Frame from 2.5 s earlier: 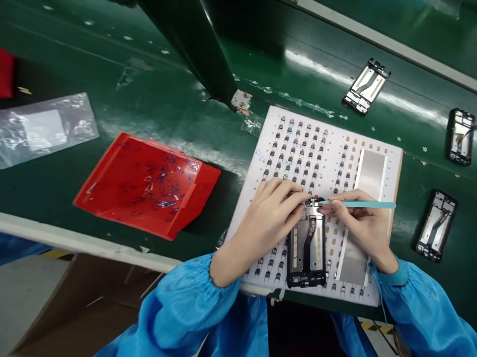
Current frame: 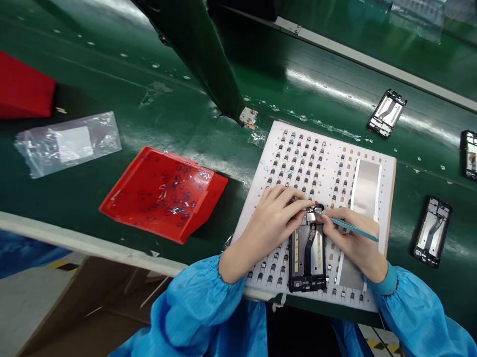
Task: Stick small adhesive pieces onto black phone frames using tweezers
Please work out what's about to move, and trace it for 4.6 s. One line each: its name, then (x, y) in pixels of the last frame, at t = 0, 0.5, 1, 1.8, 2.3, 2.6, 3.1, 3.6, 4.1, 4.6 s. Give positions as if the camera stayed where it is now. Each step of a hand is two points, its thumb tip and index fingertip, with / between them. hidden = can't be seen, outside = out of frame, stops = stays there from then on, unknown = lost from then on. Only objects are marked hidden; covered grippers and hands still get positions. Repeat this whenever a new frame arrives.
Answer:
teal tweezers: (347, 226) (378, 230) (415, 241) (412, 240) (433, 246) (438, 245) (443, 241) (385, 199) (384, 198) (393, 206)
black phone frame: (307, 248) (310, 252) (302, 247) (332, 86) (331, 92) stops
black phone frame: (387, 113) (387, 113) (387, 113) (387, 113) (393, 126) (371, 147) (310, 210) (309, 227) stops
left hand: (304, 210)/(313, 204) (302, 215)/(307, 197) (298, 236)/(293, 204) (332, 82)/(316, 63) (411, 143)/(398, 111) unknown
right hand: (325, 218)/(318, 220) (342, 219)/(341, 214) (392, 231)/(388, 221) (399, 231)/(397, 225) (417, 230)/(425, 227) (424, 229)/(427, 223) (412, 227)/(410, 221) (363, 193)/(361, 194) (362, 193)/(361, 195) (367, 201)/(366, 202)

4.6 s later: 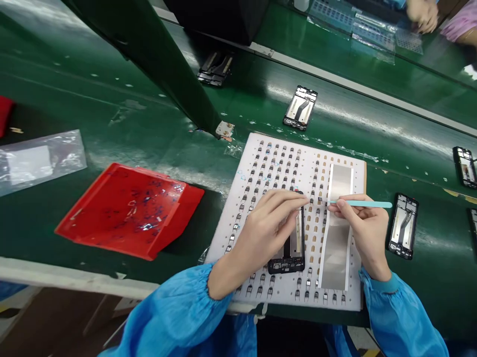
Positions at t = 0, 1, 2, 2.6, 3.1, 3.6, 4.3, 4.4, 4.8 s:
teal tweezers: (360, 203) (331, 197) (328, 196) (387, 223) (383, 223) (386, 225) (326, 192) stops
black phone frame: (287, 233) (287, 233) (286, 233) (286, 223) (288, 223) (288, 222) (283, 230) stops
left hand: (295, 213)/(313, 204) (129, 217)/(155, 208) (279, 210)/(291, 195) (327, 240)/(341, 227) (332, 240)/(346, 227) (335, 243)/(349, 228) (277, 200)/(290, 194) stops
right hand: (336, 200)/(338, 202) (307, 196)/(311, 196) (306, 195)/(311, 195) (367, 217)/(367, 217) (363, 217)/(363, 218) (364, 219)/(365, 220) (303, 192)/(307, 192) stops

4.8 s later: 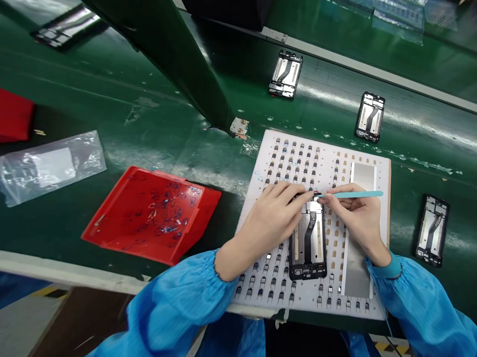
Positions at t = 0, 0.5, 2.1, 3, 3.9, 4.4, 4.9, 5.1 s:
teal tweezers: (350, 194) (349, 200) (405, 231) (426, 247) (421, 223) (384, 190) (387, 190) (391, 203)
black phone frame: (308, 237) (309, 237) (322, 248) (282, 73) (293, 81) stops
black phone frame: (286, 74) (286, 74) (286, 74) (286, 74) (320, 224) (310, 235) stops
left hand: (298, 203)/(311, 195) (298, 203)/(311, 194) (312, 232)/(301, 194) (323, 81)/(315, 65) (298, 212)/(334, 222) (317, 235)/(342, 217) (329, 220)/(344, 210) (334, 204)/(348, 198)
right hand: (325, 196)/(328, 195) (325, 200)/(325, 199) (376, 224)/(377, 218) (398, 233)/(400, 226) (391, 214)/(390, 210) (360, 186)/(361, 189) (361, 185)/(362, 189) (367, 196)/(364, 198)

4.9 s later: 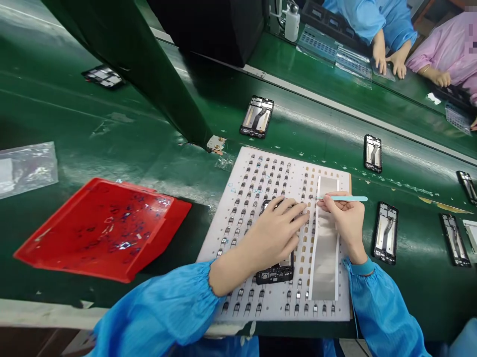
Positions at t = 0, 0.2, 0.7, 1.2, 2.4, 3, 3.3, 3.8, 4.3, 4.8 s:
teal tweezers: (343, 198) (343, 208) (334, 227) (317, 197) (315, 195) (366, 232) (365, 231) (365, 231) (368, 234) (320, 203)
black phone frame: (276, 243) (275, 243) (275, 243) (275, 243) (276, 243) (275, 232) (274, 232) (274, 231) (274, 232) (277, 243)
left hand: (296, 227)/(310, 218) (297, 211)/(307, 206) (290, 221)/(293, 227) (92, 228)/(118, 219) (270, 215)/(283, 205) (315, 249)/(329, 237) (320, 249)/(331, 234) (321, 248)/(332, 234) (321, 249)/(333, 235) (273, 209)/(284, 204)
right hand: (322, 195)/(326, 199) (324, 204)/(325, 206) (311, 226)/(314, 225) (295, 198)/(300, 201) (295, 196)/(301, 199) (347, 227)/(349, 227) (347, 226)/(349, 226) (347, 226)/(349, 227) (347, 228)/(349, 229) (299, 201)/(304, 204)

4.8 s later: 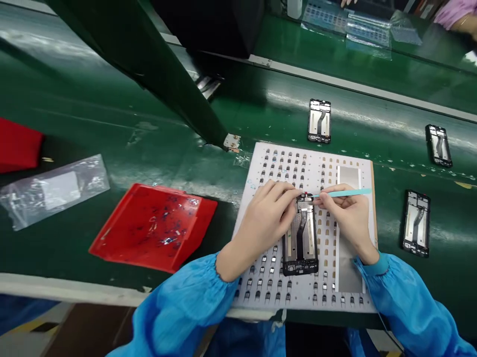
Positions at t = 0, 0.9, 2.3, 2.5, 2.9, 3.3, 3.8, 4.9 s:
teal tweezers: (344, 193) (338, 196) (347, 204) (355, 206) (379, 223) (384, 224) (386, 223) (394, 218)
black phone frame: (300, 235) (300, 234) (300, 233) (300, 233) (300, 233) (300, 233) (299, 230) (320, 246)
left hand: (294, 201)/(305, 196) (290, 201)/(302, 195) (134, 232)/(182, 210) (117, 223)/(143, 208) (146, 237)/(155, 215) (226, 245)/(216, 220) (306, 234)/(280, 203) (308, 269)/(301, 222)
right hand: (321, 193)/(326, 195) (313, 195)/(318, 196) (322, 201)/(321, 198) (329, 204)/(329, 198) (353, 219)/(354, 214) (360, 219)/(359, 216) (361, 218)/(362, 214) (367, 209)/(370, 205)

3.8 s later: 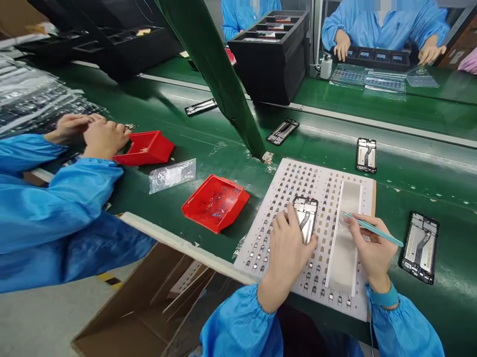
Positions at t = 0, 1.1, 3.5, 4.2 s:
teal tweezers: (373, 229) (379, 225) hidden (397, 252)
black phone frame: (301, 228) (307, 229) (341, 149) (344, 149)
black phone frame: (283, 131) (283, 131) (283, 131) (318, 137)
left hand: (307, 234)/(290, 204) (299, 250)/(296, 207) (338, 164)/(330, 154) (321, 144)/(310, 132)
right hand: (351, 222)/(352, 219) (357, 215)/(361, 214) unknown

